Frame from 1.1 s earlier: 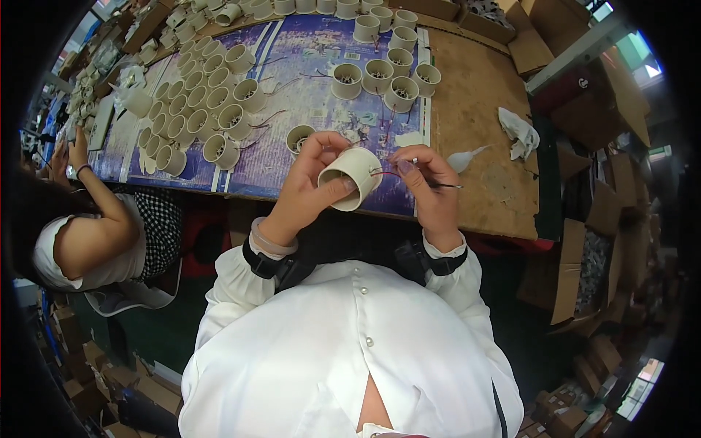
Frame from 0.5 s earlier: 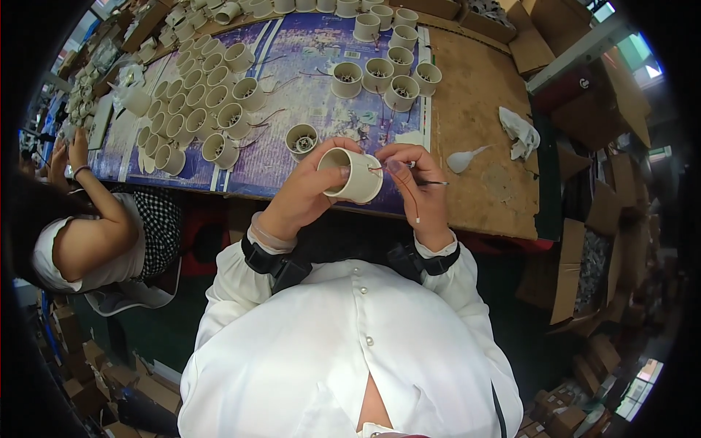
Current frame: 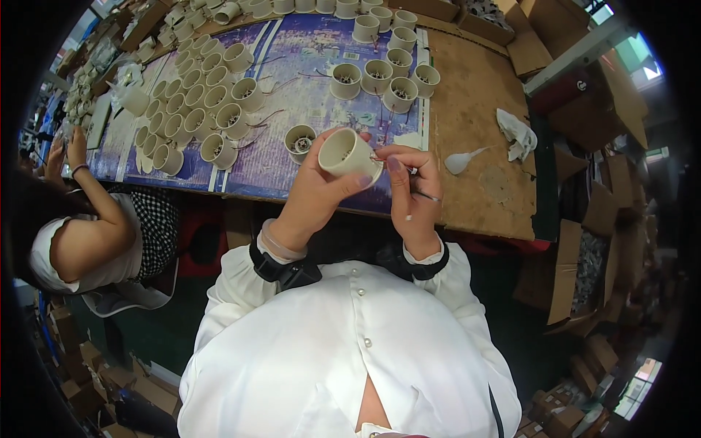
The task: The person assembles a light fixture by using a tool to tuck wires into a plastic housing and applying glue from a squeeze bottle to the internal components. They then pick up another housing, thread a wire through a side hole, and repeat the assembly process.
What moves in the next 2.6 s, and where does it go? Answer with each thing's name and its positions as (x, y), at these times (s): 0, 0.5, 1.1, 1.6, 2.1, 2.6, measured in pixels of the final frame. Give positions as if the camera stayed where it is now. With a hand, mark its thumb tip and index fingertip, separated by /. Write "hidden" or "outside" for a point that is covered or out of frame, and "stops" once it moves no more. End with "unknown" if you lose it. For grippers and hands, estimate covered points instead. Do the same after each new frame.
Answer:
white cylindrical plastic housing with wires: (349, 157) (347, 160) (349, 163) (340, 154) (325, 149) (339, 170)
dark metal tweezers: (423, 194) (429, 197) (395, 205) (389, 210) (378, 219) (423, 168)
left hand: (365, 179)/(355, 128) (367, 192)/(355, 131) (370, 195)/(353, 137) (358, 171)/(348, 132) (356, 169)/(337, 133) (355, 180)/(335, 145)
right hand: (391, 162)/(392, 159) (396, 179)/(401, 165) (381, 174)/(387, 168) (373, 177)/(379, 174) (369, 184)/(372, 179) (411, 170)/(402, 161)

